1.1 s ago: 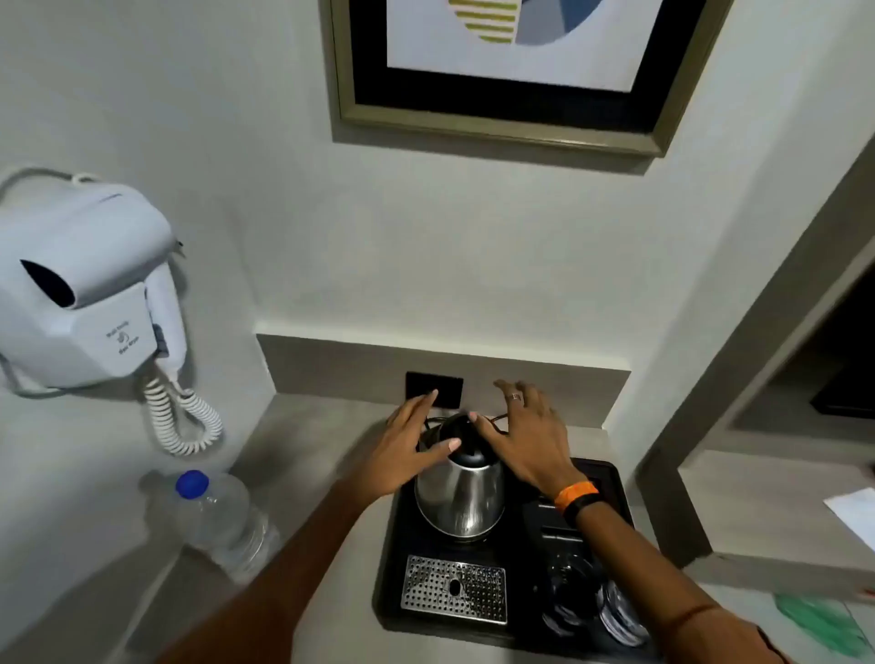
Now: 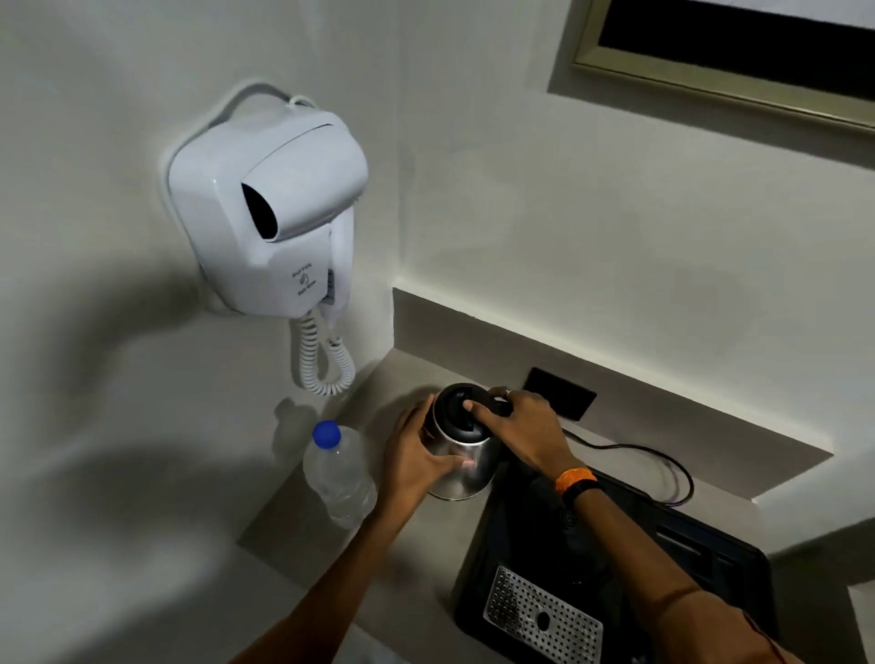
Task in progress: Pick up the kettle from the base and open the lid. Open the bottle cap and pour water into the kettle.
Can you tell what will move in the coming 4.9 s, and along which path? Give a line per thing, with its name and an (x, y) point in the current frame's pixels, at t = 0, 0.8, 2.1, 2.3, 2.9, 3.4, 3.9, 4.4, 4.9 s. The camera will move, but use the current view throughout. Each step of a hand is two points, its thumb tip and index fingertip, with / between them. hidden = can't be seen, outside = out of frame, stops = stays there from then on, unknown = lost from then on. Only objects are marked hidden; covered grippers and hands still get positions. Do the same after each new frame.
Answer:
steel electric kettle with black lid: (461, 441) (456, 451) (448, 454) (447, 452) (446, 450) (446, 449) (448, 446) stops
clear plastic water bottle: (340, 476) (340, 476) (347, 479) (346, 480) (356, 480) (358, 469) (367, 455) (364, 432) (350, 442)
blue bottle cap: (327, 434) (327, 434) (335, 431) (330, 433) (346, 432) (326, 425) hidden hidden hidden
left hand: (476, 464)/(439, 400) (475, 464)/(424, 405) (341, 431)/(351, 410) (349, 435)/(335, 424) (361, 430)/(367, 422) (400, 464)/(346, 417) (396, 480)/(362, 442) (359, 482)/(366, 413) (350, 507)/(362, 436)
right hand: (466, 401)/(481, 404) (467, 400)/(471, 412) (511, 392)/(497, 391) (513, 393)/(498, 392) (511, 395)/(496, 392) (512, 395)/(495, 394) (514, 397)/(500, 395) stops

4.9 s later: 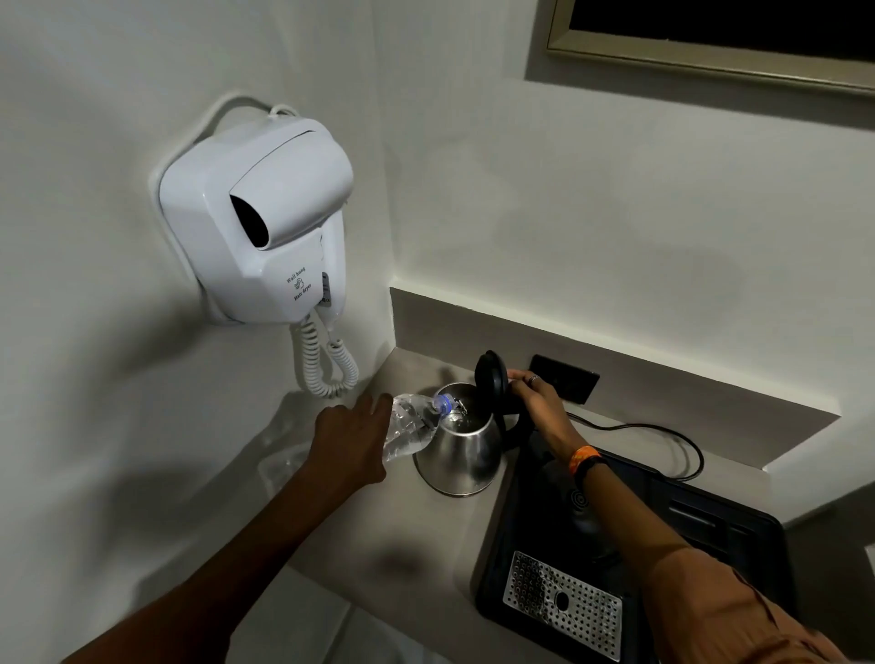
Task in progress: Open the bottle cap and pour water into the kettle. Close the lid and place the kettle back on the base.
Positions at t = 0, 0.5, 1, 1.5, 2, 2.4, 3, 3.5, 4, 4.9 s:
steel electric kettle with black lid: (461, 442) (460, 442) (460, 441) (460, 441) (455, 440) (454, 440) (454, 441) (455, 441) (482, 437) (583, 468)
clear plastic water bottle: (358, 441) (347, 445) (348, 446) (354, 453) (377, 450) (361, 468) (357, 481) (360, 484) (364, 478) (364, 478)
left hand: (363, 504)/(370, 434) (352, 518)/(356, 441) (352, 515)/(358, 438) (359, 509)/(364, 434) (396, 483)/(365, 447) (395, 479)/(334, 445) (352, 416)/(362, 407) (353, 423)/(357, 405) (483, 450)/(449, 395) (590, 497)/(566, 411)
right hand: (513, 382)/(502, 377) (514, 382)/(501, 376) (512, 374)/(497, 380) (507, 380)/(495, 377) (505, 378)/(492, 378) (499, 380)/(485, 378) (463, 401)/(468, 380) (461, 401)/(471, 380) (533, 424)/(518, 394) (652, 475)/(656, 433)

